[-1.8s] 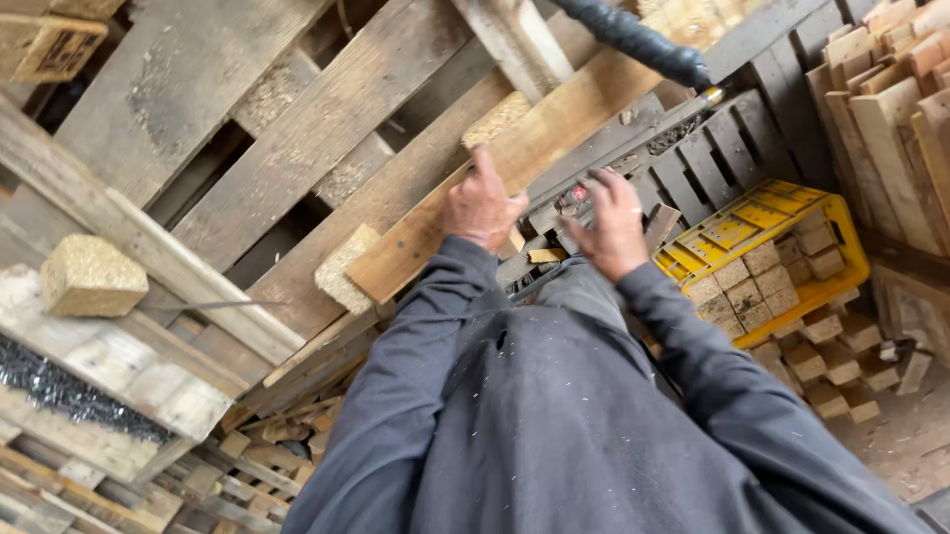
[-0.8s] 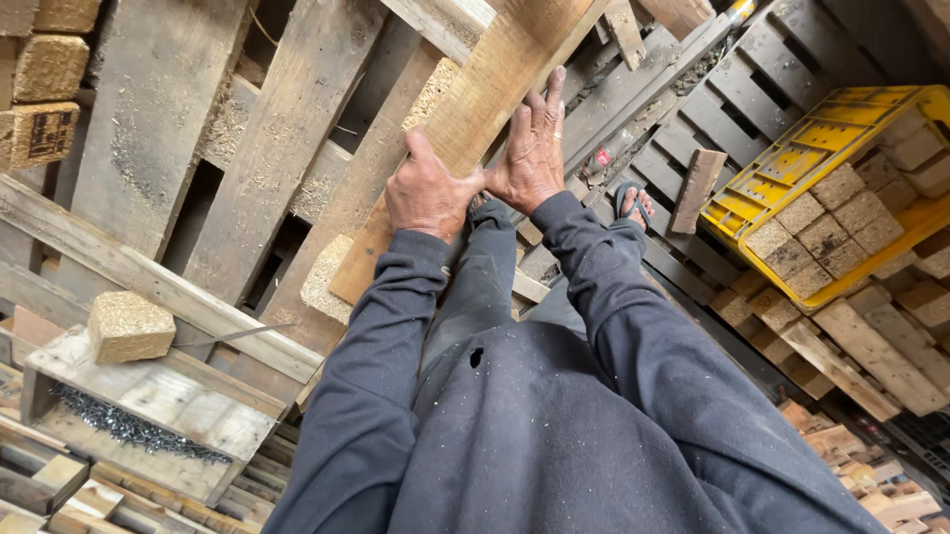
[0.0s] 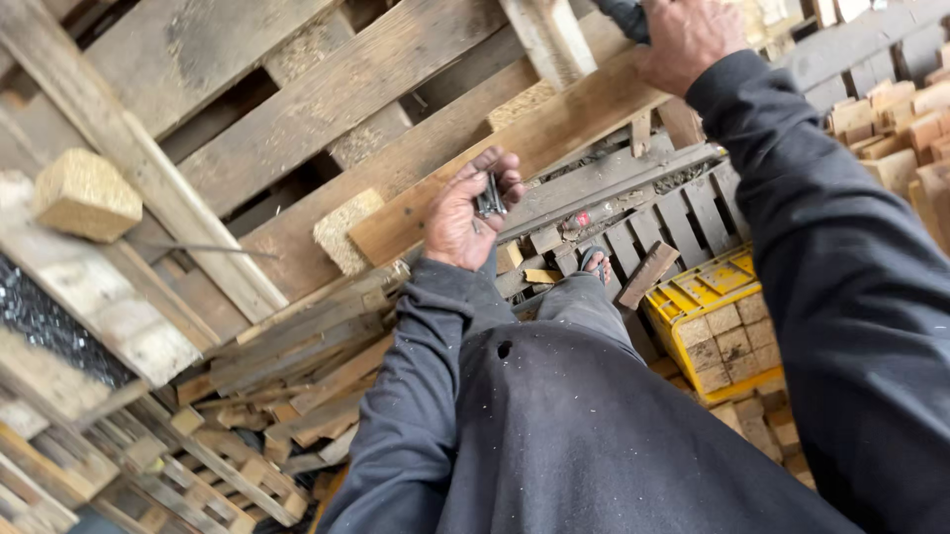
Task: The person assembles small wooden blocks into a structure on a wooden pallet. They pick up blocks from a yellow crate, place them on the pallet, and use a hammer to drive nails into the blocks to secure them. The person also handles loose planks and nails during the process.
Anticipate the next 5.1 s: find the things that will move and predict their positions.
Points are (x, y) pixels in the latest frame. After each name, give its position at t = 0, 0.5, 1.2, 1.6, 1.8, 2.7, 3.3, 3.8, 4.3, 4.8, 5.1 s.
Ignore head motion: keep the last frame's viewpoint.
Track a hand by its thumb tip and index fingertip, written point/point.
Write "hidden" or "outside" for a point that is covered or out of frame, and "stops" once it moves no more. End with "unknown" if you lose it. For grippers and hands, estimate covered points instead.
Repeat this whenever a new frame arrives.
claw hammer with black handle: (620, 15) (630, 153) (650, 247) (605, 201) (603, 200) (765, 194) (669, 158) (662, 155) (615, 171) (603, 183) (608, 191)
handful of dark nails: (488, 197) (497, 226) (544, 251) (515, 124) (521, 119) (497, 105) (498, 104) (493, 100) (503, 114) (491, 151) (484, 171)
left hand: (480, 173)/(496, 153) (491, 186)/(507, 181) (534, 220)/(547, 226) (545, 111)/(542, 108) (555, 109)/(549, 102) (502, 90)/(510, 88) (499, 82)/(507, 82) (495, 83)/(501, 85) (473, 73)/(505, 72) (481, 123)/(495, 115) (479, 127)/(491, 134)
right hand: (642, 40)/(652, 9) (621, 251)/(635, 240) (625, 314)/(628, 307) (593, 262)/(594, 265) (595, 253)/(595, 266) (637, 235)/(638, 238) (643, 222)/(647, 235) (640, 208)/(653, 228) (621, 224)/(622, 237) (597, 230)/(598, 247) (595, 251)/(592, 268)

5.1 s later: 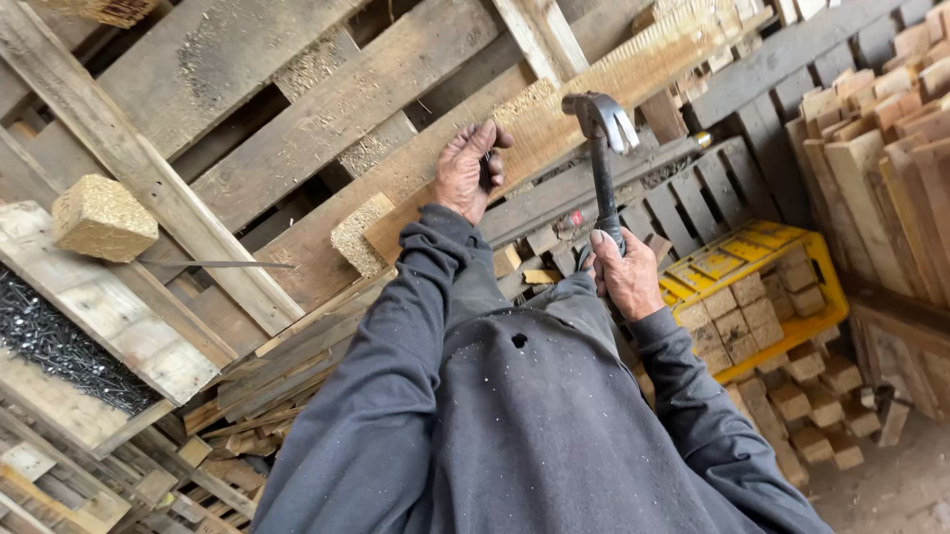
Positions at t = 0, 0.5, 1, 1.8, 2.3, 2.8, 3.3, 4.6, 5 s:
light brown wooden plank: (549, 131) (549, 131) (549, 131) (549, 131) (549, 131) (549, 131) (549, 131) (531, 107) (530, 103)
claw hammer with black handle: (604, 181) (602, 189) (772, 184) (609, 169) (594, 188) (596, 153) (515, 32) (506, 48) (506, 48)
handful of dark nails: (488, 169) (507, 138) (482, 131) hidden hidden hidden hidden hidden hidden
chipboard block: (359, 234) (359, 234) (359, 234) (359, 234) (359, 234) (359, 234) (359, 234) (381, 183) (389, 177)
left hand: (482, 128)/(493, 134) (534, 134)/(532, 123) (498, 103)/(489, 82) (454, 86)/(453, 85) (448, 77)/(446, 76) (381, 110)/(400, 116) (398, 263)/(327, 200) (442, 221)/(365, 168) (446, 219)/(372, 169)
right hand: (597, 237)/(595, 255) (596, 246)/(594, 259) (682, 274)/(660, 258) (610, 226)/(611, 241) (598, 232)/(600, 241) (611, 207)/(612, 220) (572, 76)/(584, 49) (453, 209)/(409, 148) (467, 209)/(408, 139)

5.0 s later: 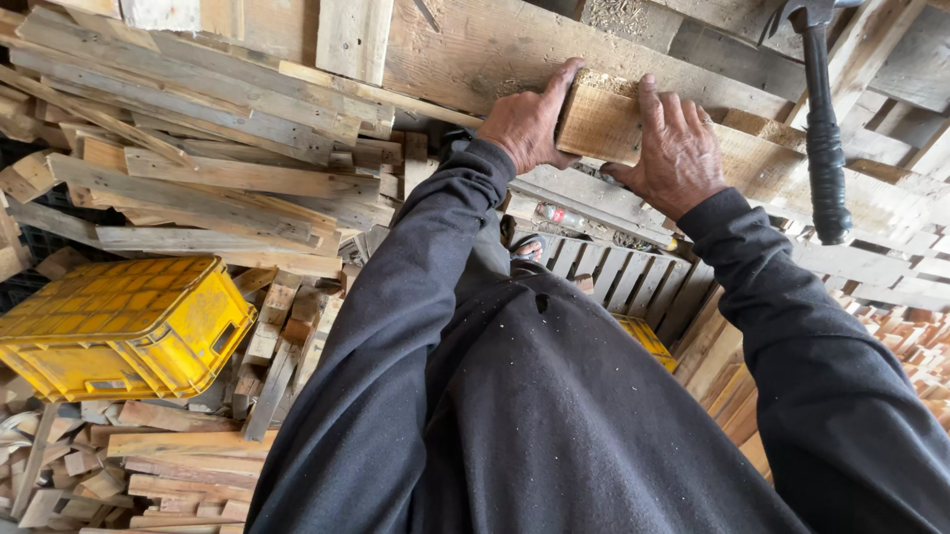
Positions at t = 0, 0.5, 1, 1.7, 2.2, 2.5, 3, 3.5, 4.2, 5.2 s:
claw hammer with black handle: (821, 116) (821, 116) (821, 116) (821, 116) (821, 116) (821, 116) (800, 93) (820, 99) (703, 299) (689, 235)
handful of dark nails: hidden hidden hidden hidden hidden (476, 130) (534, 100) (579, 103) (548, 195) (586, 129)
chipboard block: (601, 85) (593, 80) (602, 74) (596, 79) (600, 81) (621, 87) stops
left hand: (574, 163)/(578, 53) (549, 112)/(534, 95) (564, 112)/(551, 91) (531, 141)/(566, 69) (533, 143)/(563, 63) (482, 87)/(483, 107) (537, 66)/(543, 59) (593, 51)/(590, 59) (562, 144)/(569, 153) (615, 122)/(618, 110)
right hand: (604, 176)/(651, 75) (607, 177)/(653, 70) (589, 218)/(607, 188) (557, 149)/(590, 74) (564, 150)/(593, 72) (587, 229)/(606, 177) (766, 173)/(814, 165) (776, 179)/(775, 174) (645, 356)/(639, 334) (651, 293)/(645, 295)

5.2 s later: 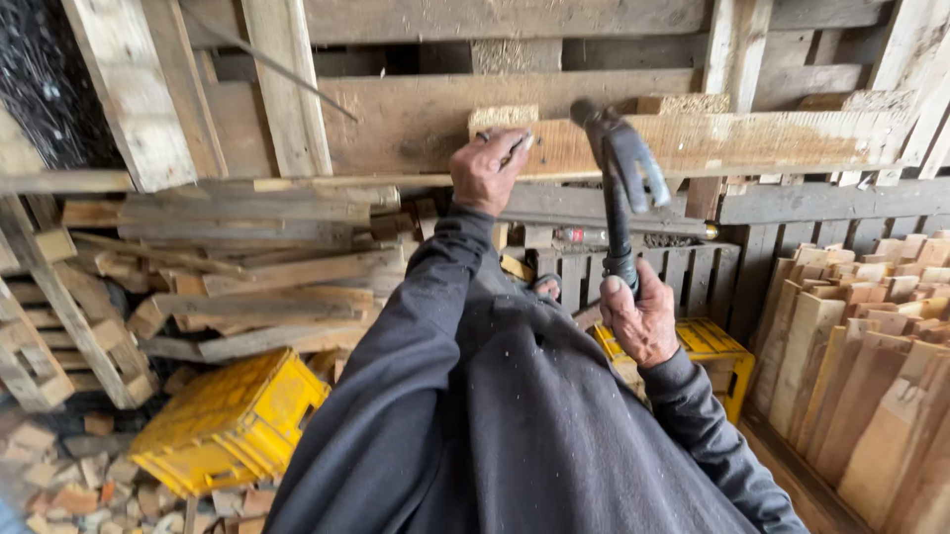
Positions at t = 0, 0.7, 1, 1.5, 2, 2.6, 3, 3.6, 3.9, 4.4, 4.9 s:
claw hammer with black handle: (616, 215) (727, 246) (765, 245) (928, 200) (746, 136) (617, 185) (641, 194) (611, 211) (594, 185) (636, 154) (754, 76)
handful of dark nails: (505, 151) hidden hidden hidden hidden hidden (474, 145) (482, 152) (470, 153) hidden hidden
chipboard block: (503, 119) (503, 119) (503, 119) (503, 119) (503, 119) (503, 119) (503, 119) (503, 119) (503, 119) (505, 100) (502, 98)
left hand: (529, 137)/(526, 127) (440, 55)/(440, 55) (448, 60)/(448, 66) (445, 58)/(443, 60) (439, 53)/(443, 68) (427, 89)/(435, 83) (496, 127)/(495, 118) (509, 135)/(505, 127) (508, 143)/(491, 113) (508, 171)/(482, 74) (511, 167)/(477, 57)
right hand: (605, 279)/(608, 282) (623, 277)/(621, 261) (754, 278)/(704, 225) (863, 193)/(806, 207) (682, 235)/(671, 233) (608, 261)/(608, 253) (621, 263)/(619, 275) (587, 282)/(587, 276) (601, 266)/(602, 269) (643, 259)/(628, 250) (719, 176)/(693, 187)

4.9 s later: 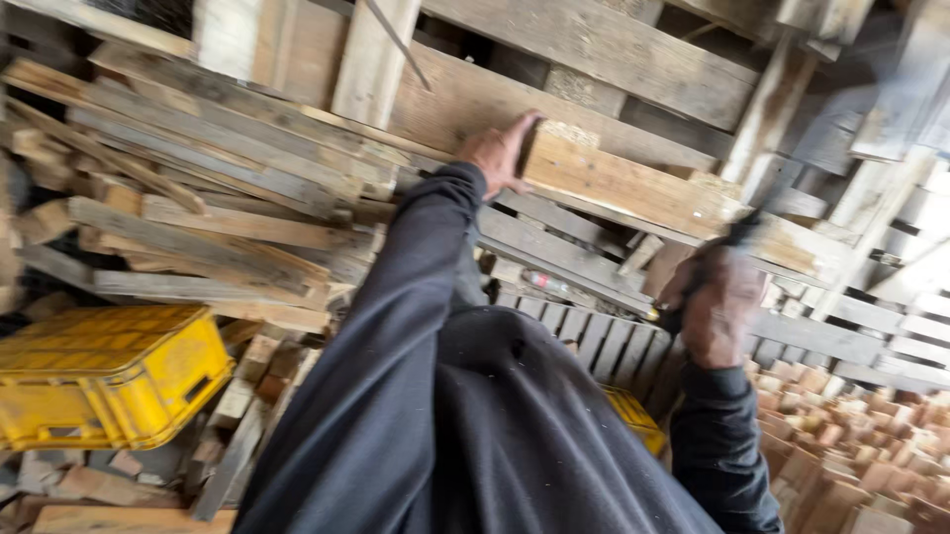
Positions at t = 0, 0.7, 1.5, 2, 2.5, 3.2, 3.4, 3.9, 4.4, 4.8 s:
light brown wooden plank: (675, 200) (675, 200) (675, 200) (700, 251) (688, 288) (523, 524) outside outside outside hidden
claw hammer with black handle: (779, 185) (880, 349) (664, 53) (660, 45) stops
chipboard block: (564, 135) (567, 139) (555, 160) hidden hidden hidden hidden hidden hidden hidden
chipboard block: (712, 184) (712, 184) (712, 184) (687, 216) (631, 223) (526, 463) hidden hidden hidden hidden
chipboard block: (826, 236) (826, 236) (826, 236) (835, 267) (790, 291) (532, 520) outside hidden hidden hidden
left hand: (543, 197)/(555, 94) (531, 200)/(539, 111) (502, 179)/(509, 144) (633, 230)/(603, 208) (553, 233)/(558, 226) (512, 437)/(514, 412) (481, 430)/(478, 403) (461, 433)/(460, 409) (558, 449)/(554, 466) (618, 338)/(620, 347)
right hand: (729, 254)/(702, 258) (763, 347)/(736, 303) (651, 122)/(669, 126) (636, 236)/(639, 235) (553, 286)/(525, 266) (511, 459)/(510, 444) (456, 493)/(456, 483) outside (481, 406)/(484, 399) (593, 389)/(596, 371)

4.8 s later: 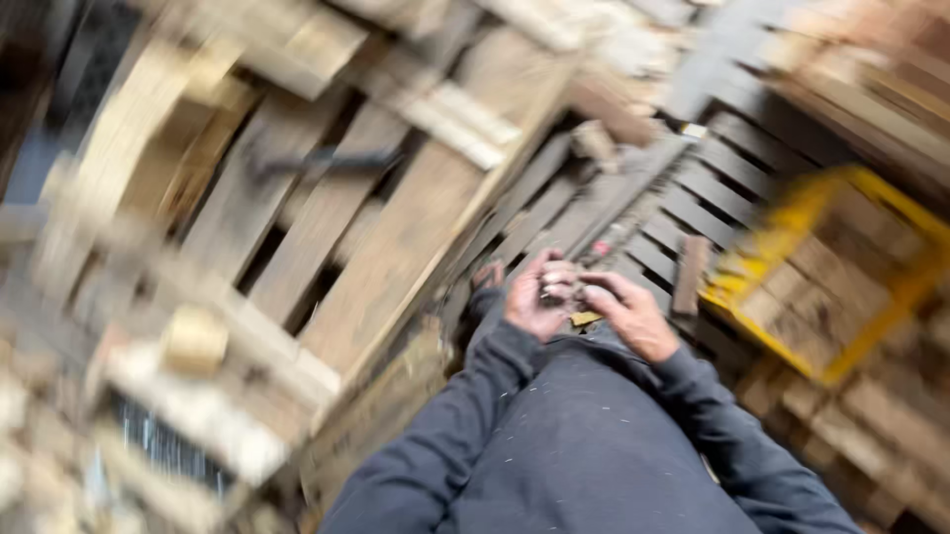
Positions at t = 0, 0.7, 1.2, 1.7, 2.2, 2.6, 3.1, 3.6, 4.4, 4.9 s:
chipboard block: hidden (120, 130) (142, 126) (165, 148) (400, 236) (437, 192) (449, 198) (445, 189) (425, 175) (442, 208)
chipboard block: hidden (156, 86) (175, 88) (371, 162) (470, 153) (515, 86) (506, 103) (536, 69) (516, 55) (516, 55)
left hand: (547, 252)/(552, 258) (279, 215)/(294, 224) (182, 151)/(96, 128) (209, 193)/(121, 157) (417, 276)/(372, 226) (451, 231)/(406, 183) (463, 241)/(419, 196) (471, 227)/(420, 178) (425, 206)/(428, 235) (420, 218)/(433, 226)
right hand: (592, 298)/(581, 283) (346, 212)/(345, 207) (216, 104)/(133, 50) (414, 197)/(381, 137) (492, 195)/(490, 127) (511, 140)/(558, 72) (507, 130)/(546, 115) (553, 108)/(552, 43) (467, 204)/(458, 172) (476, 223)/(474, 207)

